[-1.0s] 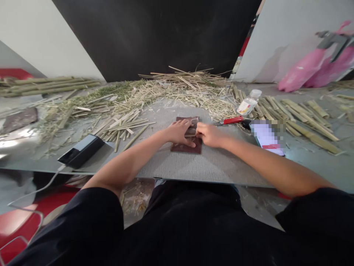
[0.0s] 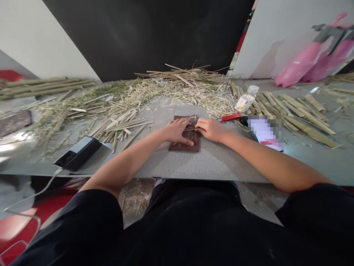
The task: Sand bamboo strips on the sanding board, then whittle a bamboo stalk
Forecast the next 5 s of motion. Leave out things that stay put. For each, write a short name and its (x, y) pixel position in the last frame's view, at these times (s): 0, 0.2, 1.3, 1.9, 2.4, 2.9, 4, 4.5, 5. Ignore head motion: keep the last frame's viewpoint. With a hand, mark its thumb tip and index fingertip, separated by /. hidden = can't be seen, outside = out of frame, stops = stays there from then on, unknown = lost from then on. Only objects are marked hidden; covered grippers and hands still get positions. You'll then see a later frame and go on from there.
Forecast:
right hand: (197, 129)/(196, 132) (199, 129)/(197, 132) (202, 135)/(199, 136) (196, 133)/(196, 134) (195, 133)/(202, 139) (196, 131)/(200, 135) stops

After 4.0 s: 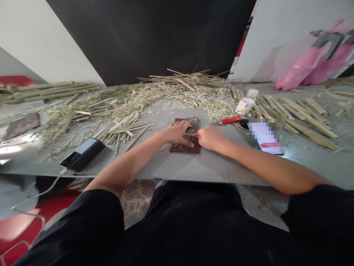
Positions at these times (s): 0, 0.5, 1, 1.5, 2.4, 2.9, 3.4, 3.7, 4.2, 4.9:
thin bamboo strip: (193, 134) (194, 134) (193, 133) (194, 133) (196, 133) (195, 132) (195, 131) (192, 140) (194, 130) (207, 119)
left hand: (193, 147)/(194, 126) (194, 147)/(194, 126) (194, 148)/(194, 125) (193, 146)/(194, 125) (193, 147)/(196, 128) (193, 147)/(196, 128) (193, 148)/(196, 128) (193, 148)/(196, 128) (188, 130)/(184, 129) (190, 127)/(186, 135)
right hand: (196, 136)/(200, 139) (197, 136)/(201, 139) (196, 135)/(201, 139) (197, 136)/(202, 139) (197, 135)/(201, 138) (198, 136)/(200, 140) (196, 137)/(200, 141) (197, 138)/(201, 142) (200, 127)/(206, 139) (207, 127)/(202, 123)

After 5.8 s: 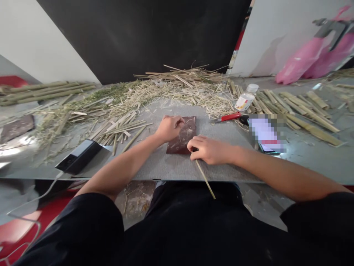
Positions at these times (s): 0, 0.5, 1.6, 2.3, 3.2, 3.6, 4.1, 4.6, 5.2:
thin bamboo strip: (203, 174) (203, 137) (192, 128) (189, 134) (190, 132) (187, 138) (188, 139) (188, 140) (190, 136)
left hand: (181, 123)/(184, 125) (196, 134)/(194, 135) (183, 122)/(181, 127) (189, 140)/(191, 121) (190, 149)/(194, 131) (190, 150)/(194, 123) stops
right hand: (196, 154)/(194, 161) (209, 126)/(203, 125) (199, 131)/(195, 131) (199, 134)/(197, 136) (192, 135)/(191, 140) (195, 136)/(191, 141) (197, 138)/(194, 143) (198, 139)/(193, 143) (198, 136)/(193, 141)

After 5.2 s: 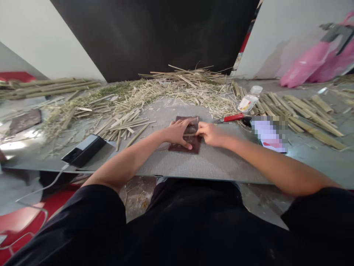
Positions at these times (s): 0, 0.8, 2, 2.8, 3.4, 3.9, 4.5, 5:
left hand: (191, 149)/(196, 119) (192, 148)/(196, 127) stops
right hand: (200, 135)/(194, 140) (206, 133)/(200, 138) (208, 133)/(203, 138) (205, 132)/(201, 133) (204, 134)/(197, 137) stops

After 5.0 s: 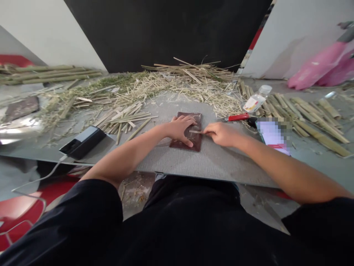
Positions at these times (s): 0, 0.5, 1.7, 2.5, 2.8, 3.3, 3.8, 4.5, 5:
thin bamboo strip: (197, 132) (198, 128) (194, 139) (193, 137) (193, 138) (193, 135) (193, 132) (192, 133) (196, 128)
right hand: (208, 134)/(202, 137) (208, 133)/(201, 135) (210, 135)/(199, 138) (209, 134)/(199, 137) (210, 134)/(198, 136) (207, 134)/(197, 137) (198, 131)/(202, 133) (197, 132)/(207, 132) (197, 130)/(206, 130)

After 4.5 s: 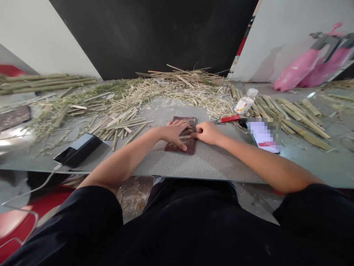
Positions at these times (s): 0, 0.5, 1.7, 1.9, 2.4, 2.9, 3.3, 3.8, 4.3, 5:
thin bamboo strip: (188, 136) (191, 130) (191, 130) (190, 132) (187, 142) (190, 131) (191, 131) (187, 138) (190, 129) (186, 141)

